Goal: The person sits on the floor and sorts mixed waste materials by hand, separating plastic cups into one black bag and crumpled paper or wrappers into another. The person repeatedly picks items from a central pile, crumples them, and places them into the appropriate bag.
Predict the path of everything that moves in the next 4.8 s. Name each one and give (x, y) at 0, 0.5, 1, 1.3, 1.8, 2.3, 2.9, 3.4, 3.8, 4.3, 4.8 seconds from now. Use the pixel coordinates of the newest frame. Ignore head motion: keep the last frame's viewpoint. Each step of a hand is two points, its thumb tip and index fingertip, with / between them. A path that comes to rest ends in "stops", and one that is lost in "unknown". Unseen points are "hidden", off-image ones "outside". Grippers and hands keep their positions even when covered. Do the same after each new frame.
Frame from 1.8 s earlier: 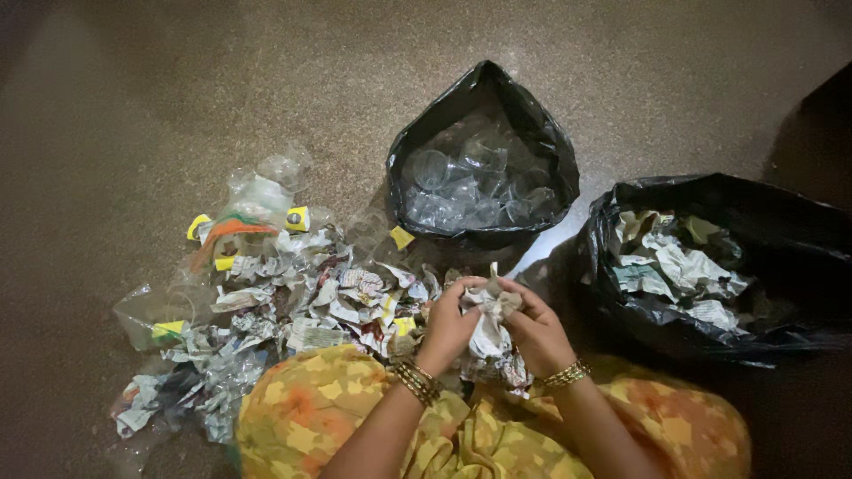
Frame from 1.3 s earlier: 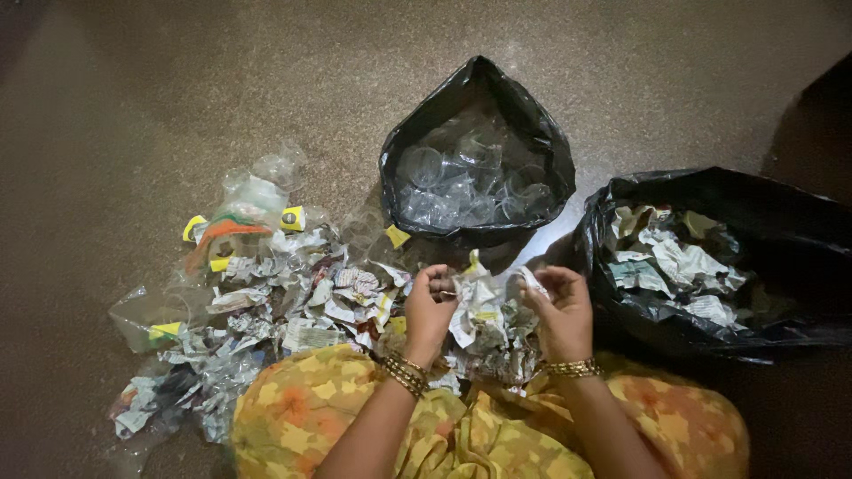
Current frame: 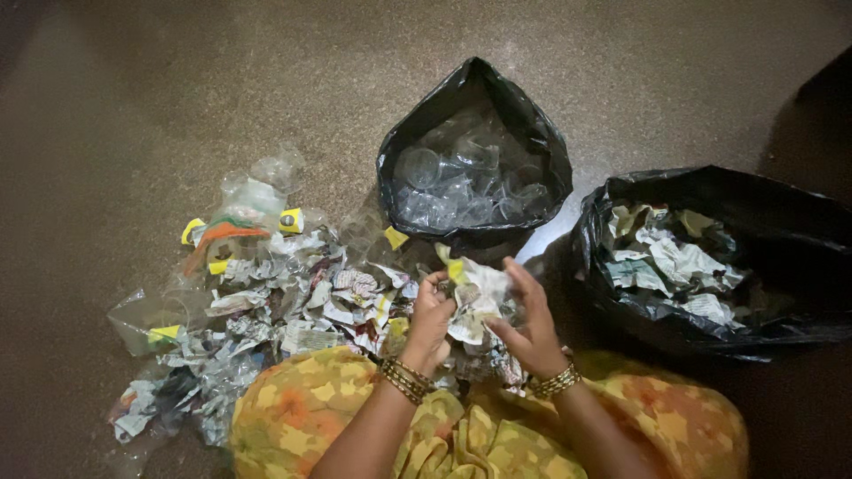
crumpled newspaper with yellow-green patch: (477, 295) (475, 316) (492, 300) (487, 296) (467, 301) (498, 302) (468, 297) (489, 307) (471, 294) (688, 259) (693, 272)
left hand: (462, 297)/(451, 275) (474, 310)/(485, 294) (497, 313)/(486, 280) (491, 308)/(498, 291) (472, 302)/(472, 277) (497, 309)/(486, 277) (469, 296)/(472, 276) (475, 297)/(480, 282) (476, 299)/(464, 269) (478, 285)/(465, 256) (456, 283)/(448, 258)
right hand: (486, 323)/(508, 269) (470, 332)/(469, 300) (508, 296)/(489, 297) (497, 298)/(487, 292) (467, 345)/(459, 298) (506, 296)/(502, 289) (469, 329)/(467, 286) (501, 314)/(489, 294) (489, 308)/(481, 294) (694, 262)/(696, 258) (543, 335)/(527, 306)

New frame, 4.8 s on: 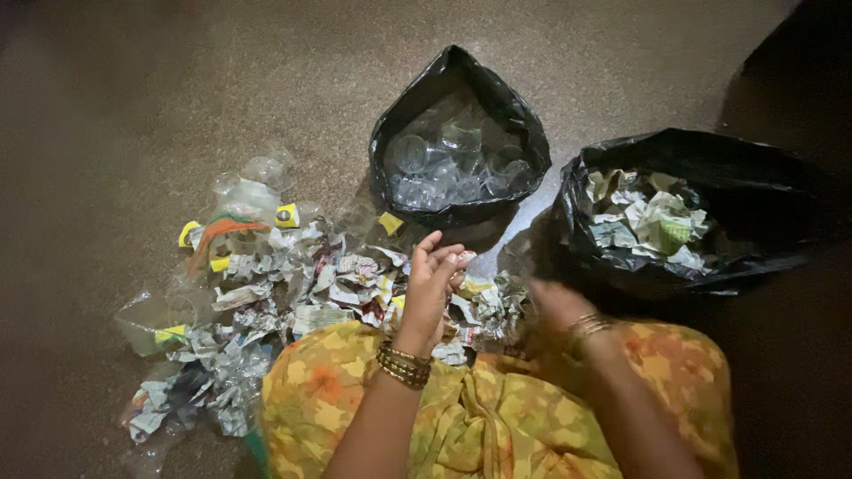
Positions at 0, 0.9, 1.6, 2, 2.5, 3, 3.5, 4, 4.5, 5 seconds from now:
left hand: (450, 256)/(441, 234) (480, 282)/(475, 272) (469, 268)/(468, 270) (446, 257)/(450, 257) (464, 270)/(456, 262) (490, 286)/(471, 252) (473, 282)/(471, 274) (492, 284)/(485, 267) (462, 284)/(469, 266) (488, 286)/(487, 276)
right hand: (537, 303)/(520, 278) (494, 286)/(487, 281) (503, 276)/(491, 251) (500, 275)/(492, 269) (490, 296)/(497, 243) (502, 280)/(495, 270) (483, 302)/(488, 246) (508, 284)/(506, 277) (481, 310)/(475, 256) (502, 289)/(489, 272)

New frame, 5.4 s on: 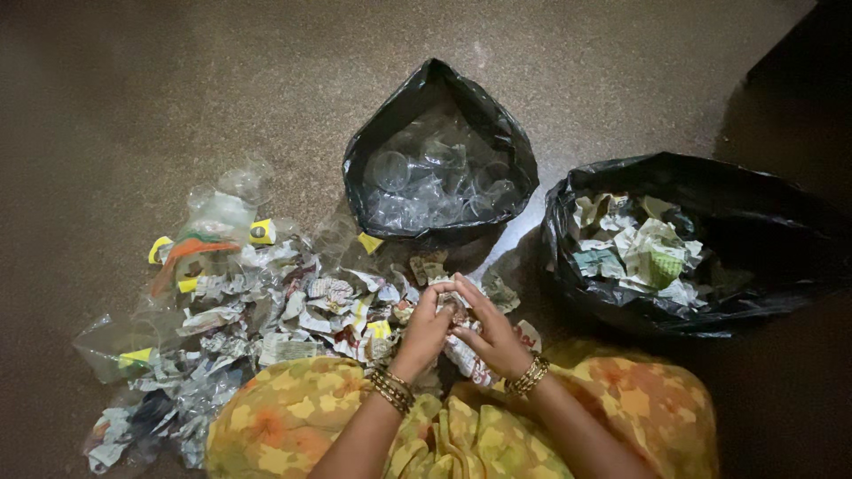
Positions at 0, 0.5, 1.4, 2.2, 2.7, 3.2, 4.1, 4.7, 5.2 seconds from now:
crumpled newspaper with red lettering: (453, 303) (518, 266) hidden hidden hidden hidden hidden hidden hidden
small crumpled paper scrap: hidden hidden hidden (454, 295) (423, 293) (417, 292) (429, 269) stops
newspaper piece with large yellow panel: (449, 302) (449, 302) (449, 302) (449, 302) (449, 302) (452, 299) (460, 290) (463, 287) (453, 297)
left hand: (453, 303)/(455, 289) (456, 298)/(443, 277) (437, 284)/(427, 269) (455, 300)/(436, 275) (433, 295)/(431, 280) (429, 296)/(432, 281) (448, 293)/(448, 274) (457, 290)/(461, 287) (456, 298)/(455, 287)
right hand: (455, 333)/(455, 284) (533, 272)/(531, 270) (482, 318)/(468, 292) (485, 304)/(477, 301) (471, 336)/(468, 318) (488, 306)/(481, 299) (527, 294)/(525, 288) (519, 292)/(523, 283) (496, 308)/(494, 281)

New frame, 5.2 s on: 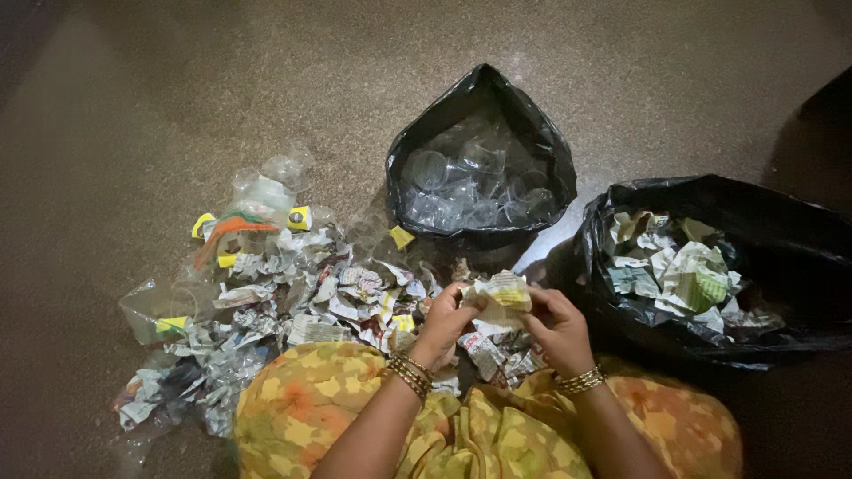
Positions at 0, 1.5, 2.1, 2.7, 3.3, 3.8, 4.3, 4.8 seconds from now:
newspaper piece with large yellow panel: (499, 298) (495, 315) (498, 315) (500, 320) (494, 319) (491, 321) (499, 317) (499, 323)
left hand: (481, 304)/(481, 293) (488, 317)/(493, 296) (494, 321)/(500, 293) (493, 328)/(501, 296) (496, 327)/(495, 293) (495, 324)/(493, 294) (488, 318)/(490, 299) (489, 319)/(499, 300)
right hand: (522, 317)/(522, 290) (475, 355)/(485, 294) (481, 347)/(482, 297) (486, 341)/(486, 299) (484, 346)/(487, 293) (475, 357)/(492, 292) (491, 336)/(511, 280) (505, 318)/(506, 283)

